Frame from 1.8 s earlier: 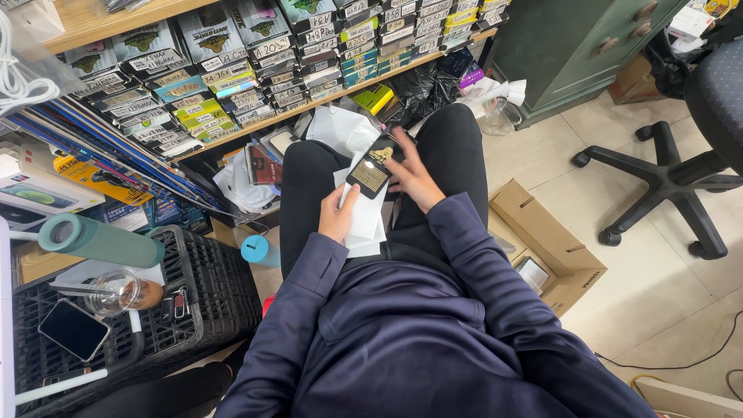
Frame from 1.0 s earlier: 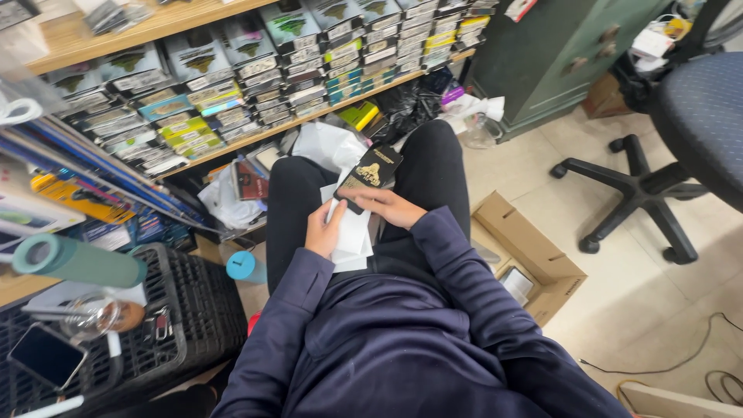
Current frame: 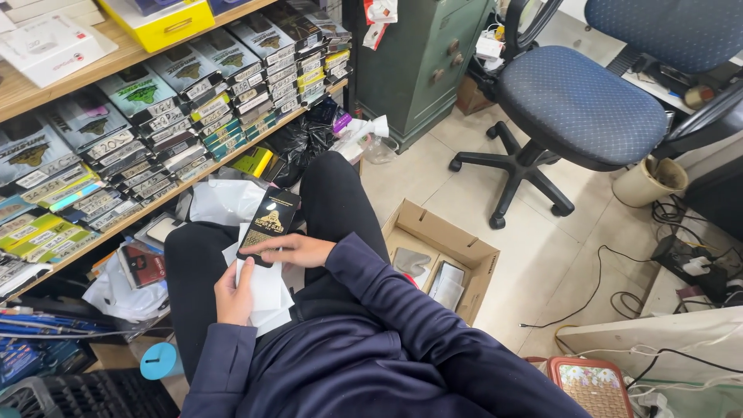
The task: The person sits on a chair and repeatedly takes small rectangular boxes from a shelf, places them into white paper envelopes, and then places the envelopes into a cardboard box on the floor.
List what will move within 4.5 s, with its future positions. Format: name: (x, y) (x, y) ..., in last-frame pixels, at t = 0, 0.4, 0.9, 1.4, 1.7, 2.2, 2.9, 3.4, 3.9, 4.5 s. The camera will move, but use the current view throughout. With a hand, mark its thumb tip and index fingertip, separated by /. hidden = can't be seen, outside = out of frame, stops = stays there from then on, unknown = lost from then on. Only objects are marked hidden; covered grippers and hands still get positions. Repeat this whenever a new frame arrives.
black screen protector with gold print: (269, 225) (266, 224) (266, 224) (265, 231) (267, 232) (263, 234) (258, 232) (255, 231) (254, 229) (262, 228)
right hand: (256, 256)/(242, 251) (258, 253)/(244, 239) (258, 242)/(246, 230) (262, 246)/(250, 226) (273, 222)/(272, 191) (264, 227)/(262, 196) (265, 235)/(258, 208) (257, 249)/(244, 227) (266, 231)/(258, 207) (276, 218)/(279, 189)

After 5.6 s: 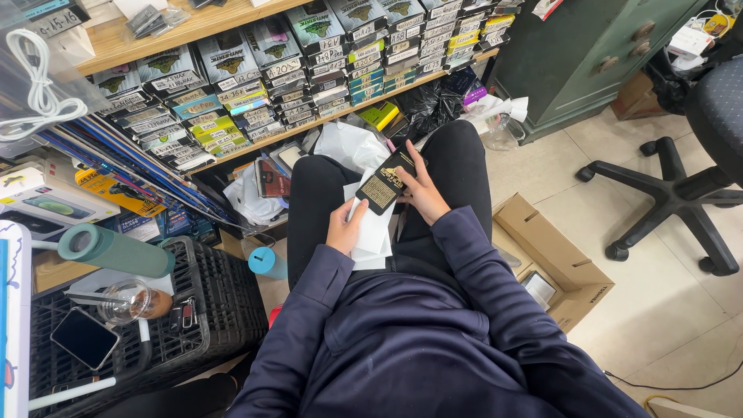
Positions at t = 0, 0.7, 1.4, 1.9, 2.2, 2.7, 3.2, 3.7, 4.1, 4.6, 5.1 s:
black screen protector with gold print: (388, 180) (381, 175) (372, 171) (381, 173) (383, 179) (386, 177) (385, 178) (385, 177) (400, 165) (413, 144) (394, 157)
left hand: (373, 200)/(377, 203) (364, 198)/(367, 196) (357, 195)/(362, 198) (366, 197)/(369, 199) (368, 198)/(372, 198) (370, 199)/(373, 199) (368, 200)/(371, 197) (379, 205)/(377, 201) (365, 200)/(370, 205) (373, 204)/(375, 209) (368, 198)/(374, 205)
right hand: (397, 169)/(407, 142) (372, 198)/(362, 183) (370, 205)/(356, 203) (383, 180)/(383, 155) (387, 175)/(384, 154) (381, 183)/(376, 167) (381, 184)/(375, 167) (395, 173)/(392, 174) (412, 160)/(412, 164) (419, 153)/(422, 143) (399, 165)/(404, 149)

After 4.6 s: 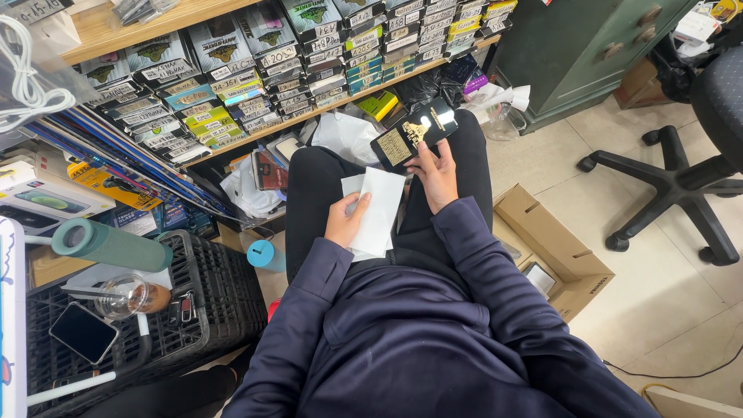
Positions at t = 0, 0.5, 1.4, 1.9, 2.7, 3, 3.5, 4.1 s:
black screen protector with gold print: (413, 134) (394, 148) hidden hidden hidden hidden hidden hidden
white paper envelope: (376, 211) (371, 218) (374, 216) (488, 136) (538, 280) stops
stack of white paper envelopes: (362, 223) (360, 223) (362, 223) (370, 215) stops
left hand: (372, 196)/(375, 201) (368, 190)/(374, 196) (366, 190)/(366, 193) (357, 187)/(379, 195) (369, 192)/(385, 196) (371, 203)/(381, 191) (372, 201)/(373, 187) (372, 196)/(360, 180)
right hand: (420, 143)/(423, 133) (400, 156)/(404, 139) (382, 188)/(381, 175) (511, 136)/(512, 124) (552, 293)/(551, 285) (555, 278)/(560, 271) (438, 142)/(435, 135) (396, 169)/(395, 155)

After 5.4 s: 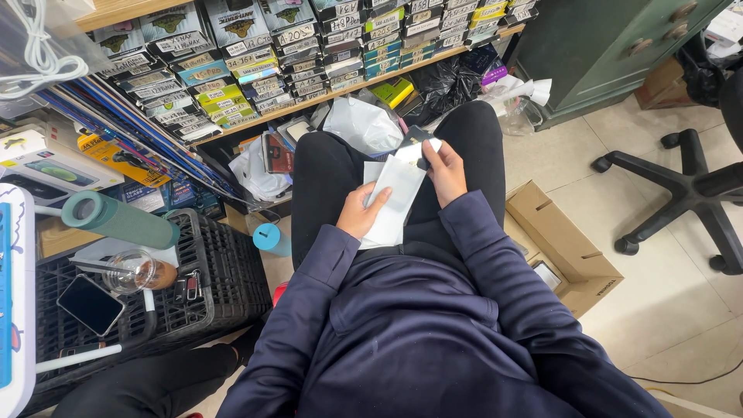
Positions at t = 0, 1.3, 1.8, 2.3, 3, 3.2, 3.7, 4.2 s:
black screen protector with gold print: (416, 147) (400, 156) (404, 161) (407, 161) (402, 155) (401, 160) (401, 158) (396, 156)
left hand: (395, 190)/(395, 191) (381, 177)/(387, 186) (384, 183)/(390, 183) (386, 183)/(392, 186) (379, 178)/(385, 180) (380, 181)/(386, 183) (380, 179)/(386, 181) (374, 178)/(379, 175)
right hand: (420, 141)/(415, 142) (400, 161)/(394, 144) (410, 154)/(414, 124) (414, 150)/(420, 123) (384, 185)/(374, 173) (395, 166)/(391, 146) (391, 172)/(380, 161) (384, 180)/(372, 176)

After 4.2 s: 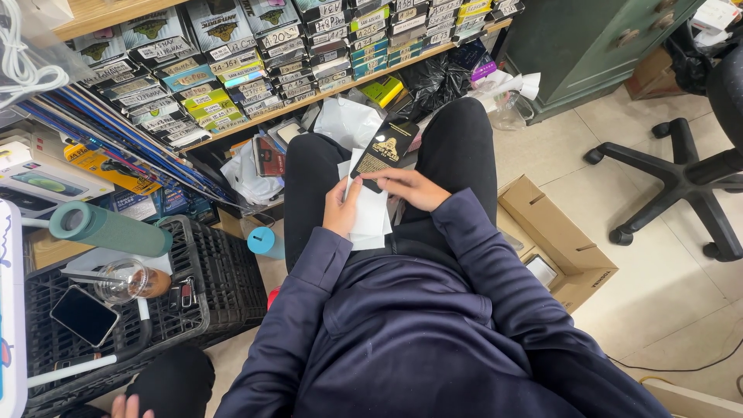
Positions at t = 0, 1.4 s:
right hand: (373, 179)/(360, 175) (400, 150)/(408, 121)

